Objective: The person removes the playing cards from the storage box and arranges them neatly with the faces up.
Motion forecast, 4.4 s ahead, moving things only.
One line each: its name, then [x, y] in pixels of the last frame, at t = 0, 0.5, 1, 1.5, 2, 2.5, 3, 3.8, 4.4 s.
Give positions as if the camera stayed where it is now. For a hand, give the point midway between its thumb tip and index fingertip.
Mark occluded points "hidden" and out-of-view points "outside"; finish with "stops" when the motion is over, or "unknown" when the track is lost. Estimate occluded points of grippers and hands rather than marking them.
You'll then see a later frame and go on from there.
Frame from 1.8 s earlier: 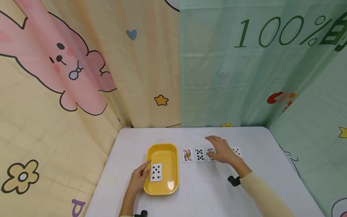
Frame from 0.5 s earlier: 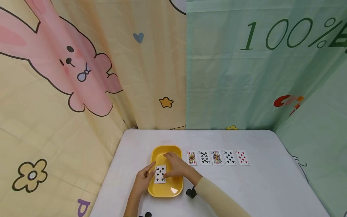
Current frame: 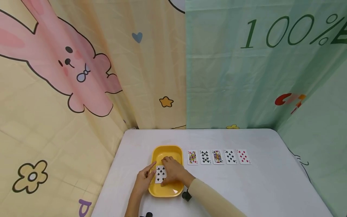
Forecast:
six of spades playing card: [161, 175] [161, 175] [161, 174] [168, 166] [181, 155] [206, 149] [226, 147] [253, 153] [257, 156]
right hand: [159, 174] [159, 177] [158, 175] [166, 167] [180, 155] [205, 150] [226, 149] [255, 156] [260, 158]

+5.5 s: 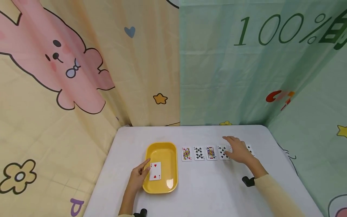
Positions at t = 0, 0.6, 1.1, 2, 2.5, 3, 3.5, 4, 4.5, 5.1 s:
two of hearts playing card: [155, 171] [155, 171] [155, 171] [155, 172] [155, 173] [156, 170] [162, 165] [177, 157] [189, 161] [187, 172]
right hand: [224, 145] [192, 147] [167, 157] [153, 173] [153, 175] [154, 172] [161, 166] [176, 158] [189, 163] [187, 174]

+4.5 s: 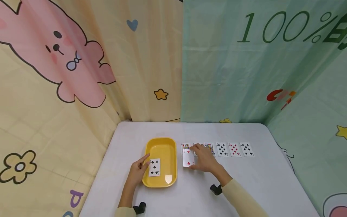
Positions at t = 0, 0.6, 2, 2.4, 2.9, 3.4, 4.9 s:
two of hearts playing card: [189, 157] [187, 168] stops
right hand: [188, 159] [186, 170] [174, 156] [161, 158] [153, 166] [151, 172] [158, 165]

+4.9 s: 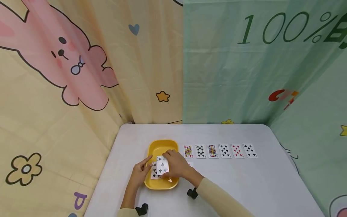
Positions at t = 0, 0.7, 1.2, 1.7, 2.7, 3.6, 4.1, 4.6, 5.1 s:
five of clubs playing card: [163, 165] [183, 161] [195, 164] [203, 168] [204, 169] stops
right hand: [161, 167] [181, 162] [195, 165] [202, 170] [203, 171] [180, 156] [162, 162] [156, 167] [155, 171]

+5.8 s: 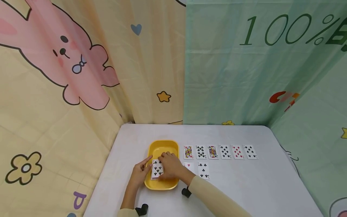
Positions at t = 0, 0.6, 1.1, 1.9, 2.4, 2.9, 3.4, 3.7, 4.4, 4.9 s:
eight of clubs playing card: [158, 169] [175, 160] [193, 158] [215, 165] [218, 170] stops
right hand: [156, 170] [174, 161] [192, 160] [215, 166] [218, 171] [217, 171] [212, 163] [201, 157] [170, 159] [161, 166]

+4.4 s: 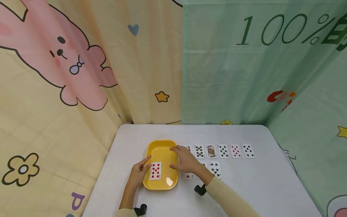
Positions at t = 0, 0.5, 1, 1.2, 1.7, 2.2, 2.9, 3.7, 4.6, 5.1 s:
nine of hearts playing card: [156, 171] [156, 171] [156, 171] [156, 171] [155, 172] [161, 166] [193, 158] [228, 166] [228, 169] [228, 174]
right hand: [168, 159] [159, 166] [154, 171] [155, 173] [154, 174] [160, 168] [193, 159] [228, 167] [227, 166] [203, 154]

